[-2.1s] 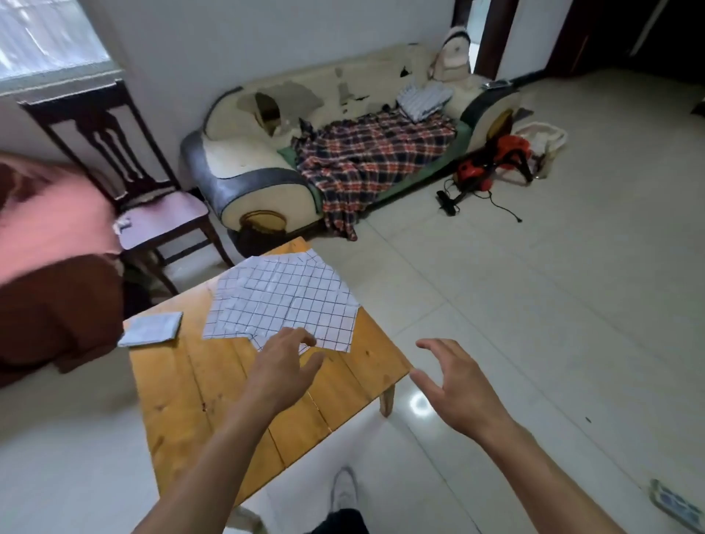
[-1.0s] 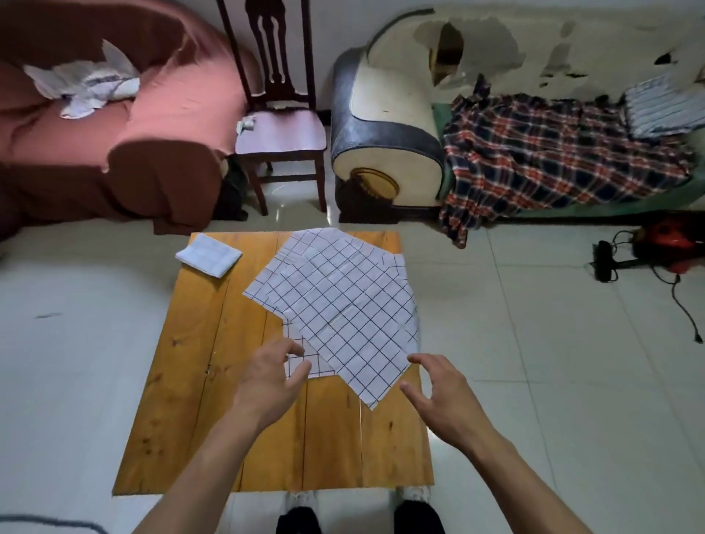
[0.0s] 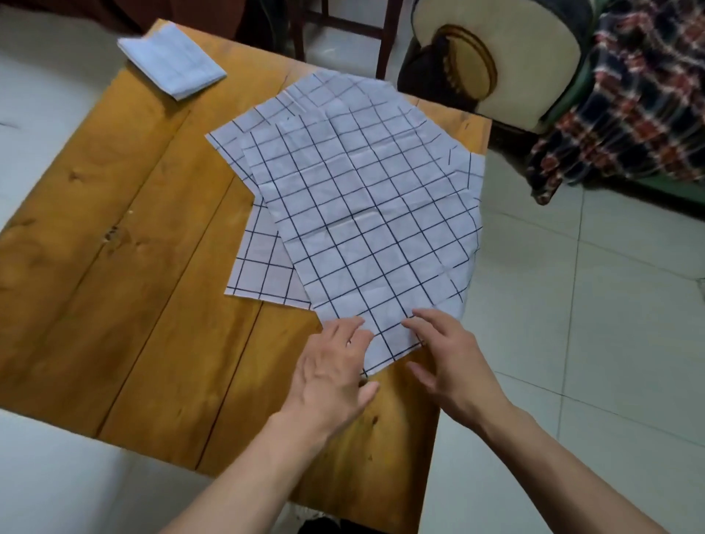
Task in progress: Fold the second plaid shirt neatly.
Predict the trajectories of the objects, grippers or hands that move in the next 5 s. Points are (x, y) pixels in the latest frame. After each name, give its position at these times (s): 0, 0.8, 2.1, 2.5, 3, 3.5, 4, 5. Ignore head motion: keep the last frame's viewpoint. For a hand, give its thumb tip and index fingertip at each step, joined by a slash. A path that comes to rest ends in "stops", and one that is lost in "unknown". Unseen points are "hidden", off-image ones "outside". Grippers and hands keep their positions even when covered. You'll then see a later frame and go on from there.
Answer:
white cloth with black grid: (363, 226) (357, 223) (316, 249) (323, 255) (327, 266) (332, 269) stops
left hand: (382, 381)/(373, 332) (345, 341)/(344, 338) (154, 333)/(172, 325) (167, 277)/(172, 279) (214, 204)/(210, 207) (230, 180)/(231, 180) (243, 186)/(240, 184) (255, 200)/(245, 194)
right hand: (408, 366)/(402, 322) (405, 358)/(401, 323) (444, 342)/(441, 336) (450, 282)/(451, 290) (407, 217)/(409, 220) (393, 192)/(391, 193) (396, 194)/(392, 194) (377, 209)/(382, 206)

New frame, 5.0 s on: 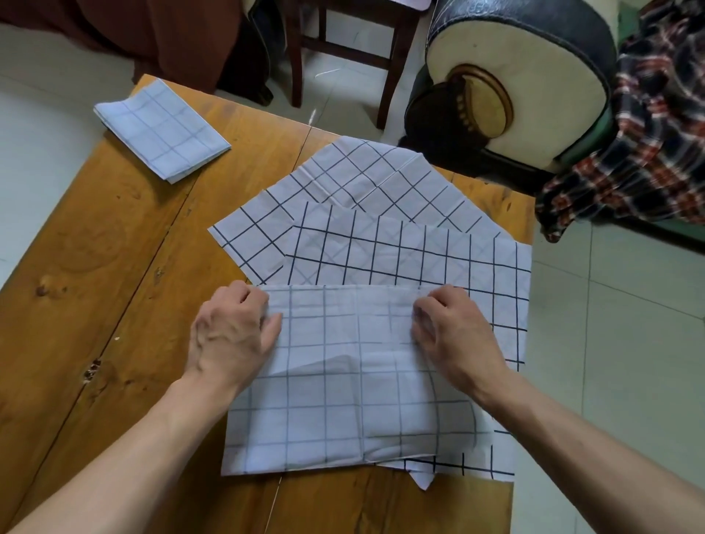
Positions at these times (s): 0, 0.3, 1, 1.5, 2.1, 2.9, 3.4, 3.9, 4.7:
left hand: (273, 316)/(260, 309) (284, 326)/(280, 313) (294, 332)/(287, 313) (291, 336)/(285, 316) (336, 361)/(334, 331) (390, 456)/(354, 344) (390, 465)/(354, 341) (337, 463)/(320, 351) (266, 470)/(269, 359)
right hand: (419, 322)/(424, 318) (398, 347)/(416, 307) (453, 306)/(459, 280) (445, 298)/(447, 273) (385, 370)/(390, 307) (432, 449)/(438, 356) (387, 444)/(402, 357) (424, 455)/(430, 367) (468, 453)/(449, 376)

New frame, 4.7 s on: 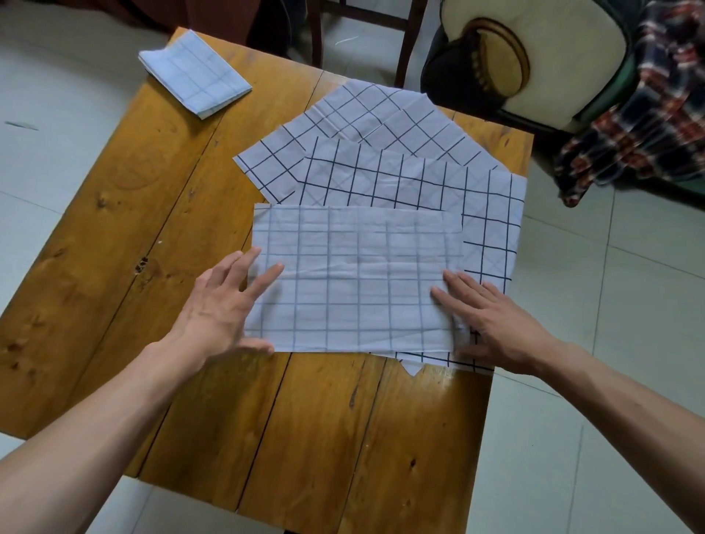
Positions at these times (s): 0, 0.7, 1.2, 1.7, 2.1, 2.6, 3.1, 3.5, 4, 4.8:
white cloth with black grid: (356, 280) (356, 279) (357, 277) (387, 254) (385, 251) (385, 292) (393, 286) (393, 269) (393, 262) (397, 254)
left hand: (278, 348)/(281, 260) (250, 350)/(291, 309) (271, 324)/(289, 303) (333, 308)/(334, 289) (283, 290)/(282, 287) (314, 375)/(319, 378) (337, 365)/(331, 326) (332, 324)/(329, 310) (333, 287)/(326, 287) (335, 269)/(322, 249)
right hand: (452, 350)/(437, 282) (376, 346)/(372, 297) (358, 332)/(367, 284) (384, 306)/(379, 305) (396, 283)/(391, 286) (431, 353)/(429, 335) (452, 326)/(449, 328) (452, 324)/(449, 321) (457, 299)/(464, 307) (464, 281)/(472, 291)

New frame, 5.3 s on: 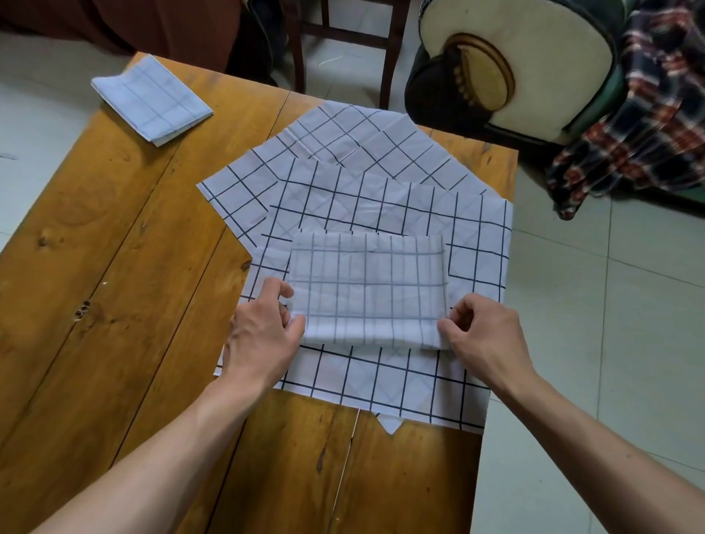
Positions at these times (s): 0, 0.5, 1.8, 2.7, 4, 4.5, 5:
white cloth with black grid: (367, 290) (369, 290) (372, 291) (368, 290) (348, 283) (370, 313) (365, 337)
left hand: (299, 313)/(291, 291) (308, 317)/(307, 319) (309, 340)/(321, 299) (290, 345)/(314, 314) (298, 321)/(299, 327) (293, 344)/(295, 347) (307, 396)/(312, 393)
right hand: (446, 320)/(452, 326) (410, 331)/(399, 303) (419, 342)/(424, 269) (353, 331)/(374, 261) (350, 347)/(347, 321) (394, 344)/(393, 343) (410, 378)/(407, 364)

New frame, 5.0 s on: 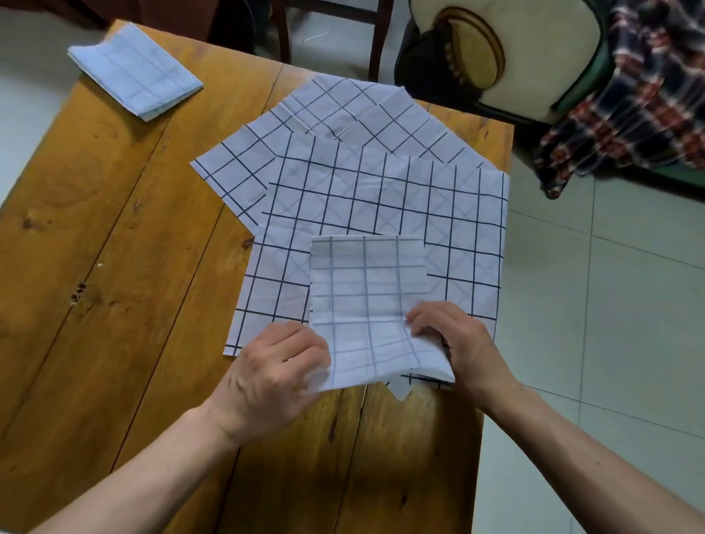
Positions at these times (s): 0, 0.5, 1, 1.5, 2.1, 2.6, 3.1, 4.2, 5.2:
white cloth with black grid: (371, 310) (370, 307) (369, 283) (370, 274) (372, 274) (368, 275) (369, 276) (380, 275) (372, 274)
left hand: (317, 369)/(323, 366) (308, 347)/(329, 332) (329, 307)/(312, 319) (324, 297)/(303, 256) (328, 296)/(316, 269) (354, 309)/(340, 298) (338, 312)/(336, 284) (357, 298)/(338, 231) (348, 324)/(355, 269)
right hand: (416, 349)/(413, 335) (421, 346)/(414, 327) (425, 314)/(434, 318) (426, 300)/(425, 298) (425, 300)/(438, 287) (388, 298)/(373, 276) (397, 304)/(400, 246) (408, 303)/(424, 232) (399, 320)/(401, 268)

